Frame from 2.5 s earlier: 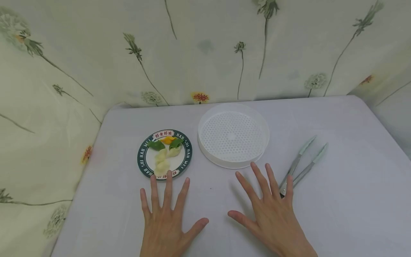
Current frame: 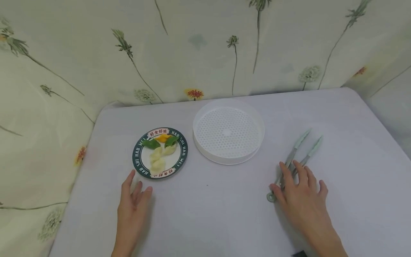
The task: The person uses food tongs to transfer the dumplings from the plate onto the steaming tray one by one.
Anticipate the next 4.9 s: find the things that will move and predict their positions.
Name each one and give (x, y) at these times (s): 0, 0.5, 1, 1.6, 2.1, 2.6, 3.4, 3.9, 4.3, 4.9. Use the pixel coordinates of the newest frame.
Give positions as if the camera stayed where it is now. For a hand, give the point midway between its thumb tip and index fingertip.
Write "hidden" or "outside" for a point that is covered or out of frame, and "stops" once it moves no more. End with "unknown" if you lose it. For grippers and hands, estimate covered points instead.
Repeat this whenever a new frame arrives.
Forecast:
metal food tongs with green tips: (296, 158) (297, 159) (300, 161) (301, 164) (300, 164) (300, 162) (297, 164) (298, 166) (299, 166) (304, 165)
right hand: (281, 173) (283, 175) (289, 176) (294, 180) (302, 186) (305, 174) (304, 174) (307, 173) (308, 176) (314, 171)

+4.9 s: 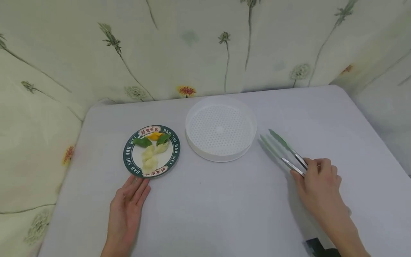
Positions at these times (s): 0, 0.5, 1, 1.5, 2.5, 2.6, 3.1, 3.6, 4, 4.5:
metal food tongs with green tips: (293, 161) (288, 156) (254, 155) (233, 157) (186, 167) (186, 166) (182, 168) stops
right hand: (303, 166) (297, 162) (266, 161) (247, 162) (203, 168) (202, 167) (199, 170) stops

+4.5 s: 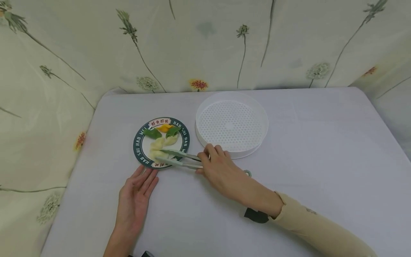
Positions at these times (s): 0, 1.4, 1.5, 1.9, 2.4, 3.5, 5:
metal food tongs with green tips: (190, 162) (188, 161) (189, 160) (198, 153) (222, 137) (235, 140) (190, 147)
white dumpling: (159, 155) (160, 153) (161, 153) (168, 144) (192, 127) (209, 133) (209, 130)
right hand: (207, 164) (205, 164) (207, 164) (215, 159) (238, 144) (250, 147) (206, 152)

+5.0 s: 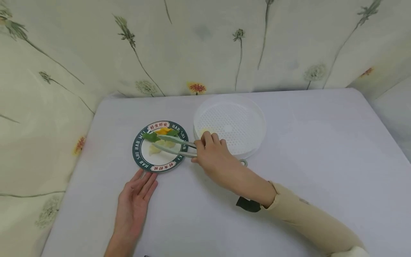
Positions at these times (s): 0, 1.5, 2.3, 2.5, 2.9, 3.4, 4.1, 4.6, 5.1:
metal food tongs with green tips: (188, 149) (178, 148) (181, 148) (182, 149) (184, 149) (197, 140) (234, 126) stops
white dumpling: (155, 148) (155, 148) (157, 151) (158, 151) (158, 151) (168, 140) (206, 121) (210, 124) (210, 123)
right hand: (205, 154) (196, 152) (199, 152) (199, 152) (201, 152) (214, 145) (247, 131) (250, 134) (246, 133)

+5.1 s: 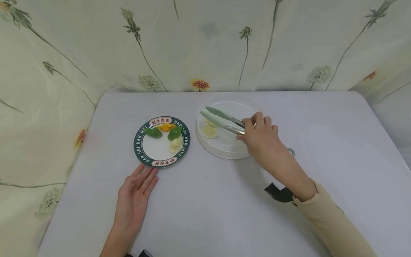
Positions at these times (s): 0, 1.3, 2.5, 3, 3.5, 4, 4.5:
metal food tongs with green tips: (235, 126) (191, 130) (193, 132) (193, 132) (193, 133) (198, 131) (213, 125)
orange dumpling: (166, 128) (166, 128) (166, 131) (166, 131) (165, 131) (170, 130) (183, 122)
right hand: (248, 131) (208, 135) (208, 137) (208, 138) (208, 138) (213, 137) (228, 131)

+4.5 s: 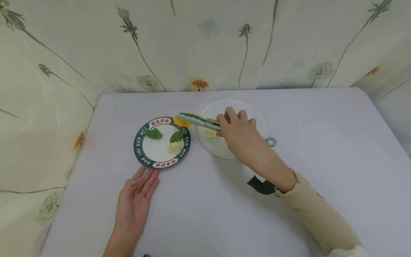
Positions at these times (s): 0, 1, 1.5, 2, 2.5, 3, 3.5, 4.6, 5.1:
metal food tongs with green tips: (212, 124) (244, 117) (244, 118) (228, 129) (209, 146) (203, 146) (200, 144) (204, 143) (234, 130)
white dumpling: (175, 148) (175, 148) (175, 148) (175, 148) (175, 148) (175, 148) (174, 146) (176, 144) (201, 126)
orange dumpling: (182, 121) (218, 113) stops
right hand: (227, 130) (258, 124) (258, 125) (241, 131) (228, 151) (221, 151) (218, 147) (222, 148) (249, 134)

